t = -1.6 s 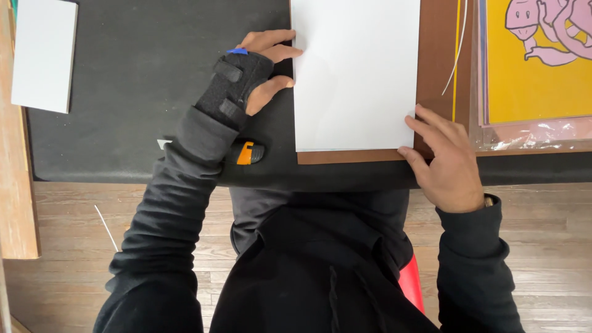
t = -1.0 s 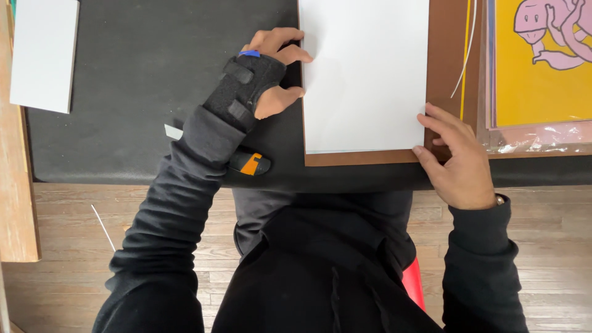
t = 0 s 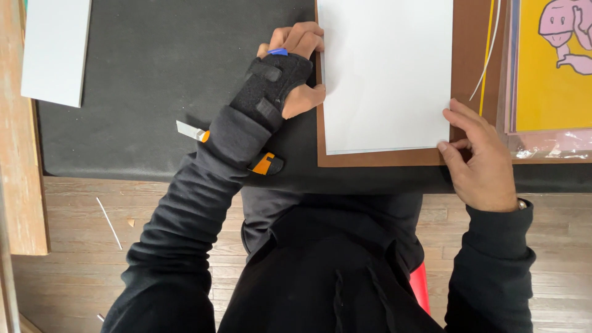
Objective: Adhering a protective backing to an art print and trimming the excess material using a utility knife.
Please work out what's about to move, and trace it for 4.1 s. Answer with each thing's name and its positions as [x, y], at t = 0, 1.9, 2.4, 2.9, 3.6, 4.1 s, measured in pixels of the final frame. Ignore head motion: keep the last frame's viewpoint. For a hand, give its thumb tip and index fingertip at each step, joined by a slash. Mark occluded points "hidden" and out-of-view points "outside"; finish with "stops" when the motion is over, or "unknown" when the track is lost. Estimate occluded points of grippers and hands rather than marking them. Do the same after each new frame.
orange and black utility knife: [252, 159] [252, 159] [252, 159] [252, 159] [243, 150] [468, 175]
right hand: [440, 145]/[446, 112] [440, 146]/[442, 120] [441, 146]/[443, 118] [448, 149]/[458, 119] [464, 148]/[474, 129] [469, 171]/[415, 174]

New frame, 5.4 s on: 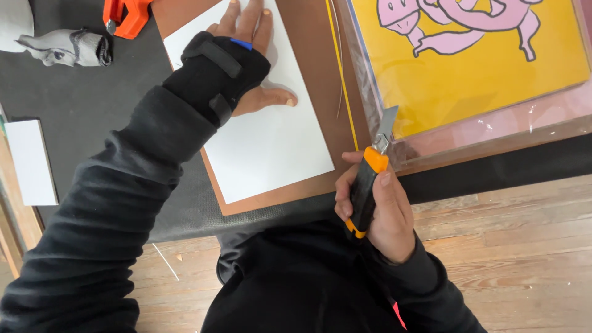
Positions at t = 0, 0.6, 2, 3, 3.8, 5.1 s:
white paper stack: [254, 106] [254, 106] [254, 106] [254, 106] [243, 91] [148, 53]
orange and black utility knife: [369, 176] [381, 171] [374, 168] [83, 184] stops
left hand: [292, 102]/[262, 8] [286, 97]/[259, 3] [338, 234]/[324, 170] [130, 178]/[112, 167] [193, 152]/[199, 136] [21, 134]/outside
right hand: [387, 171]/[349, 157] [403, 170]/[361, 151] [386, 177]/[354, 150] [298, 116]/[307, 80] [309, 91]/[315, 70] [233, 18]/[243, 4]

